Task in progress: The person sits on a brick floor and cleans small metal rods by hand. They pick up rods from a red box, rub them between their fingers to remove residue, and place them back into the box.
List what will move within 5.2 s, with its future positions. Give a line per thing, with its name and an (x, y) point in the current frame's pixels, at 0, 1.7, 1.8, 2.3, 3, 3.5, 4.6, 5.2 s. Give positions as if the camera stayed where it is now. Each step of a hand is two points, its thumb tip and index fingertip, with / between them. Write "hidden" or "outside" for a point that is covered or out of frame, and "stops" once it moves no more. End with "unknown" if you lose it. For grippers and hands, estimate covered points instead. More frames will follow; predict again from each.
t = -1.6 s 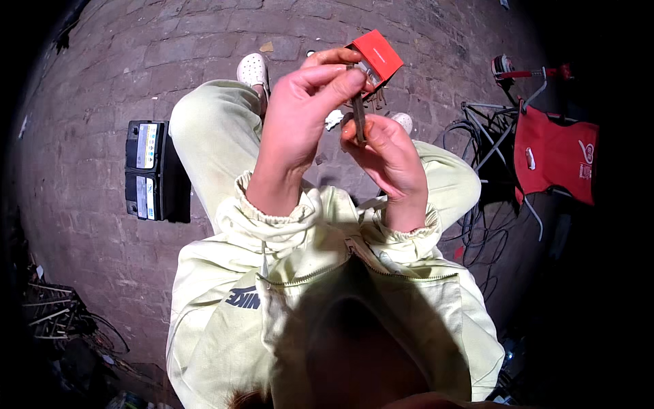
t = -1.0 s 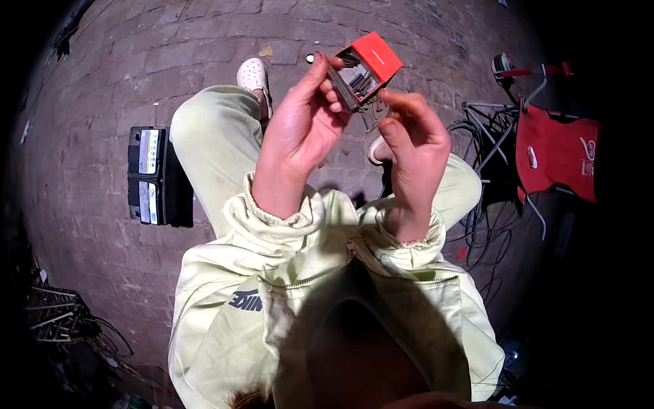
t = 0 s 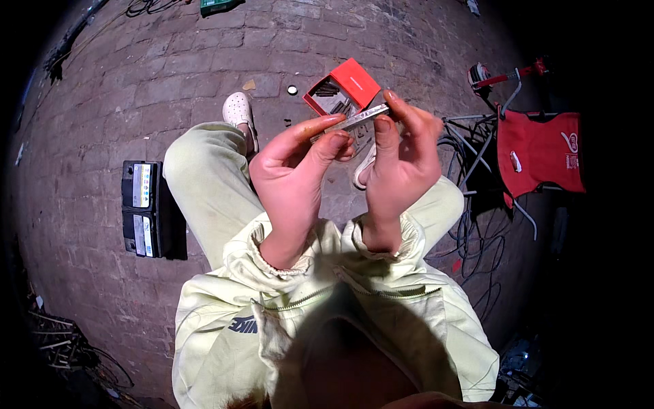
dark metal rod: (357, 120) (333, 89) (334, 86) hidden hidden hidden hidden hidden
dark metal rod: hidden (378, 116) (373, 124) (374, 119) (270, 98) (268, 103) (362, 81) (386, 125)
left hand: (338, 136)/(334, 115) (328, 98)/(325, 94) (327, 87)/(327, 83) (335, 114)/(329, 110) (276, 101)/(274, 103) (272, 105)/(270, 107) (354, 95)/(357, 89) (375, 148)/(374, 136)
right hand: (370, 118)/(388, 98) (374, 118)/(364, 118) (371, 124)/(359, 126) (374, 123)/(366, 122) (292, 98)/(296, 93) (291, 97)/(293, 97) (373, 69)/(362, 62) (412, 106)/(385, 101)

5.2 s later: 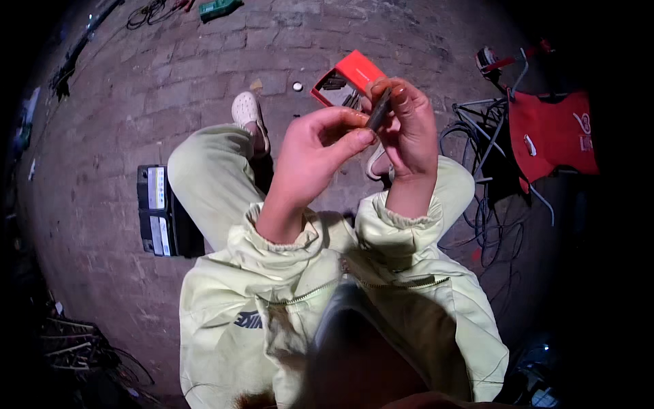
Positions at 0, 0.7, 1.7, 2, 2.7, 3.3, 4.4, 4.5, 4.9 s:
dark metal rod: (378, 112) (280, 105) (284, 101) (293, 92) (303, 105) (312, 118) (346, 119) stops
left hand: (369, 136)/(368, 125) (284, 109)/(290, 110) (287, 106)/(289, 110) (295, 101)/(289, 102) (309, 120)/(298, 109) (316, 131)/(305, 121) (341, 143)/(332, 131) (342, 143)/(340, 134) (338, 141)/(343, 135)
right hand: (401, 91)/(375, 89) (297, 97)/(300, 90) (313, 79)/(295, 82) (325, 62)/(303, 67) (315, 130)/(319, 88) (324, 135)/(335, 89) (372, 95)/(350, 88) (377, 96)/(345, 93) (375, 100)/(351, 94)

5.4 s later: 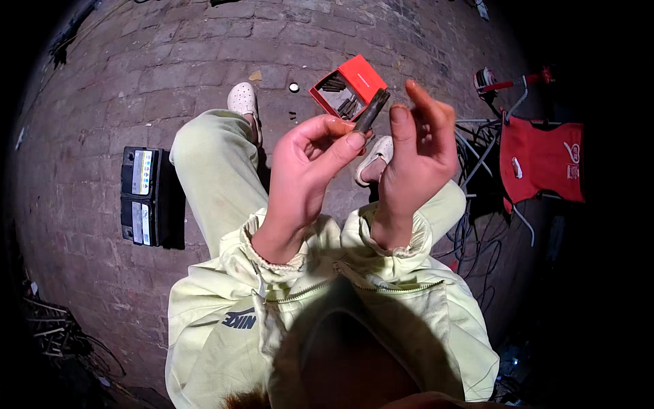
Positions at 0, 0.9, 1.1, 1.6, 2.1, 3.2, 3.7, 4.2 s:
dark metal rod: (369, 115) (365, 115) (377, 124) (376, 129) (380, 137) (367, 130) (365, 137) (371, 140)
left hand: (359, 139)/(354, 132) (355, 140)/(356, 134) (365, 150)/(363, 139) (363, 150)/(363, 143) (360, 149)/(370, 151) (360, 152)/(347, 136) (349, 154)/(345, 136) (359, 154)/(354, 136)
right hand: (386, 110)/(407, 88) (367, 127)/(388, 107) (392, 109)/(391, 94) (398, 113)/(394, 103) (407, 120)/(396, 111) (385, 128)/(390, 110) (385, 127)/(405, 111) (414, 125)/(402, 114)

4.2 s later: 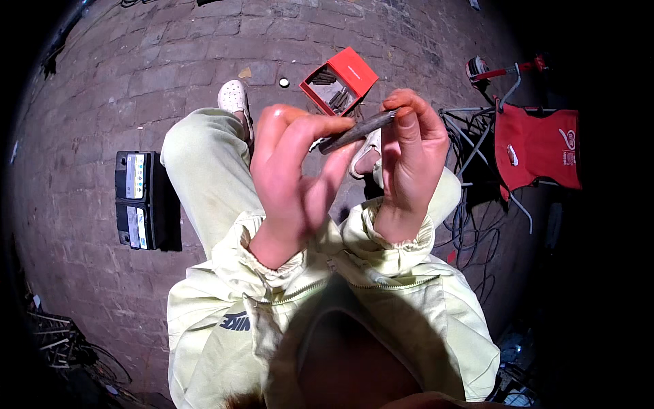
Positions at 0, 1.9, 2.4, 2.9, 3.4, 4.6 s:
dark metal rod: (358, 131) (331, 134) (323, 118) (310, 113) (326, 119) (378, 147)
left hand: (347, 146)/(340, 127) (322, 110)/(340, 121) (329, 109)/(316, 99) (288, 91)/(311, 91) (304, 97)/(330, 102) (372, 178)/(366, 165)
right hand: (402, 112)/(389, 102) (335, 149)/(317, 154) (328, 149)/(332, 139) (324, 150)/(326, 133) (333, 154)/(330, 135) (399, 140)/(385, 120)

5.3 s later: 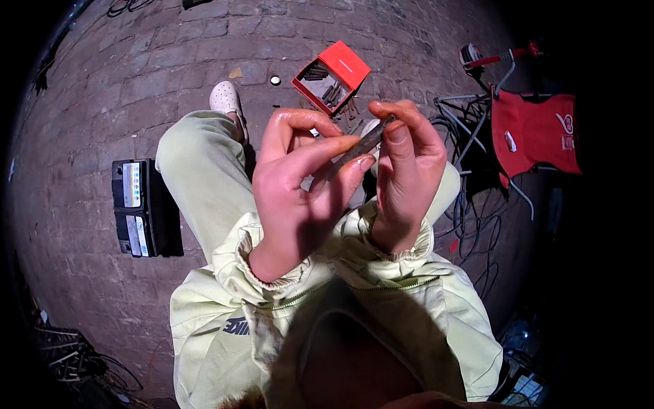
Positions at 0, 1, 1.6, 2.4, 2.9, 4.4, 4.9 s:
dark metal rod: (358, 149) (354, 156) (353, 151) (349, 147) (357, 149) (337, 161) (333, 150)
left hand: (361, 167)/(355, 141) (359, 170)/(350, 143) (358, 162)/(346, 137) (352, 161)/(341, 132) (353, 168)/(345, 147) (339, 163)/(327, 142) (333, 159)/(322, 138)
right hand: (396, 121)/(377, 107) (397, 147)/(376, 117) (391, 132)/(378, 105) (392, 134)/(375, 109) (394, 144)/(378, 113) (360, 187)/(374, 127) (382, 224)/(378, 121)

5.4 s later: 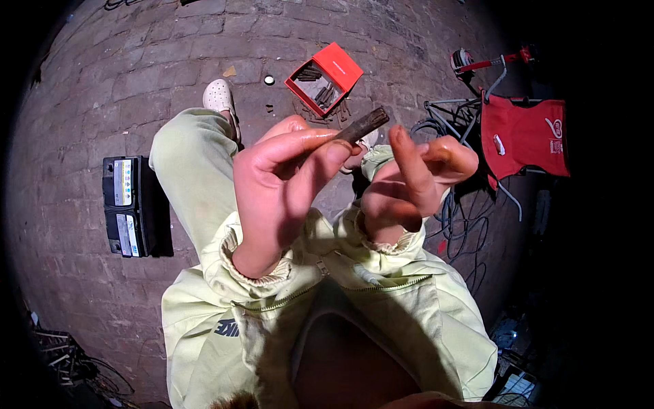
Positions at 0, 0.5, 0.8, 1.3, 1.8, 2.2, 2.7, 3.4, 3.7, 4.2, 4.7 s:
dark metal rod: (349, 134) (347, 140) (344, 148) (335, 142) (335, 143) (338, 150) (354, 138) (242, 91) (248, 95) (248, 94) (258, 84)
left hand: (340, 151)/(346, 141) (343, 156)/(342, 141) (347, 162)/(340, 144) (332, 154)/(332, 137) (340, 157)/(333, 141) (340, 157)/(335, 146) (338, 150)/(339, 125) (241, 96)/(242, 92) (248, 96)/(248, 95) (252, 95)/(248, 93) (263, 87)/(257, 82)
right hand: (409, 227)/(384, 132) (467, 229)/(408, 133) (454, 244)/(392, 137) (374, 221)/(368, 114) (475, 219)/(419, 89) (425, 260)/(479, 129) (488, 191)/(456, 87) (278, 88)/(285, 82) (266, 93)/(275, 81) (268, 88)/(272, 83) (322, 49)/(288, 51)

